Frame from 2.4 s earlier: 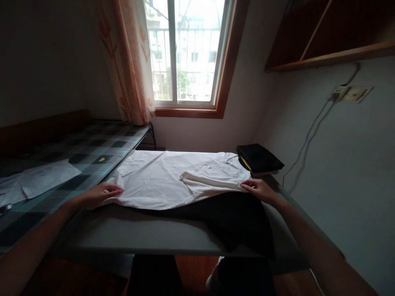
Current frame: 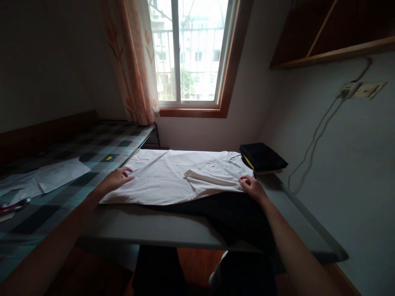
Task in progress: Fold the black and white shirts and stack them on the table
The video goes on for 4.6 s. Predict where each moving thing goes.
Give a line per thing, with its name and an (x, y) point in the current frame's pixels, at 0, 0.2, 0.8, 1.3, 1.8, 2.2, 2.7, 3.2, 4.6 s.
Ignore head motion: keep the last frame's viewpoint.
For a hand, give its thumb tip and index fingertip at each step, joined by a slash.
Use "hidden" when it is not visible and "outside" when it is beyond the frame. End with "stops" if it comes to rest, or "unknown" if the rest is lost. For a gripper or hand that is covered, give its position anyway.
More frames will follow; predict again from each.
left hand: (135, 179)/(132, 175) (177, 181)/(176, 177) (203, 193)/(205, 190) (205, 203)/(204, 200) (194, 183)/(194, 179) (193, 189)/(196, 183) (140, 178)/(141, 170) (132, 181)/(133, 177) (110, 199)/(119, 195)
right hand: (239, 181)/(240, 181) (241, 180)/(241, 181) (240, 182)/(239, 177) (245, 187)/(243, 183) (244, 187)/(242, 185) (248, 189)/(243, 185) (238, 178)/(236, 176) (226, 193)/(223, 183) (252, 194)/(251, 193)

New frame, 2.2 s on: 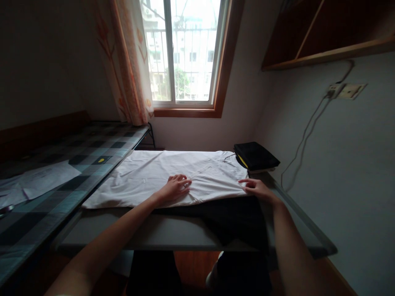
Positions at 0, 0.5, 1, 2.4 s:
left hand: (188, 190)/(191, 183) (134, 180)/(135, 172) (125, 183)/(127, 179) (101, 203)/(111, 199)
right hand: (242, 188)/(238, 184) (232, 177)/(230, 175) (221, 193)/(218, 183) (247, 192)/(245, 191)

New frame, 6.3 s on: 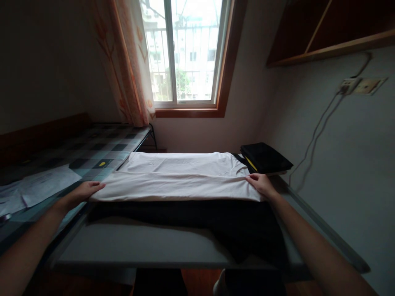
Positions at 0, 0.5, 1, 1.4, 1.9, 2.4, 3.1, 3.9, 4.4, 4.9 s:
right hand: (244, 177)/(245, 178) (245, 178)/(245, 179) (244, 176)/(243, 175) (205, 189)/(204, 180) (227, 193)/(224, 181) (235, 191)/(232, 180) (239, 193)/(237, 187) (241, 190)/(238, 187) stops

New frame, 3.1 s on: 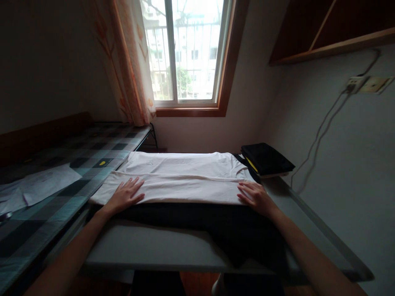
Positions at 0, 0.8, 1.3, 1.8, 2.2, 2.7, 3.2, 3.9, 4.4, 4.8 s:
right hand: (239, 194)/(237, 189) (240, 192)/(237, 188) (240, 192)/(237, 188) (241, 192)/(237, 188) (241, 191)/(237, 188) (241, 191)/(237, 188) (241, 192)/(237, 188) (240, 188)/(239, 187) (225, 161)/(226, 160) (225, 155)/(225, 154)

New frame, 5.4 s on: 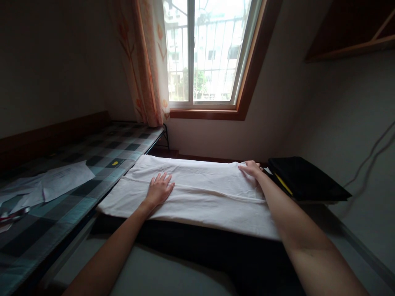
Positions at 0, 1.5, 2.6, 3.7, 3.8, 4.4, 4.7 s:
left hand: (173, 184)/(172, 177) (173, 184)/(172, 177) (174, 183)/(173, 177) (205, 162)/(205, 164) (199, 158)/(200, 162) (188, 178)/(187, 170) (198, 175)/(200, 168)

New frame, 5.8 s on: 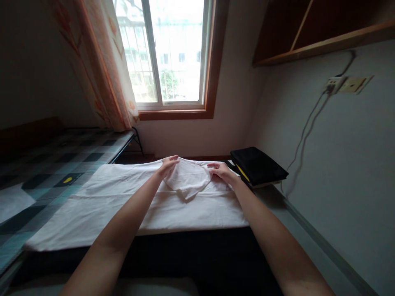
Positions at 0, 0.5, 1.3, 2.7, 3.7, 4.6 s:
left hand: (181, 161)/(179, 156) (180, 161)/(180, 153) (177, 158)/(177, 157) (122, 166)/(126, 166) (71, 174)/(73, 177) (58, 205)/(59, 210)
right hand: (209, 171)/(207, 165) (213, 156)/(213, 153) (217, 150)/(215, 148) (220, 154)/(218, 153) (230, 163)/(227, 161) (238, 189)/(235, 189)

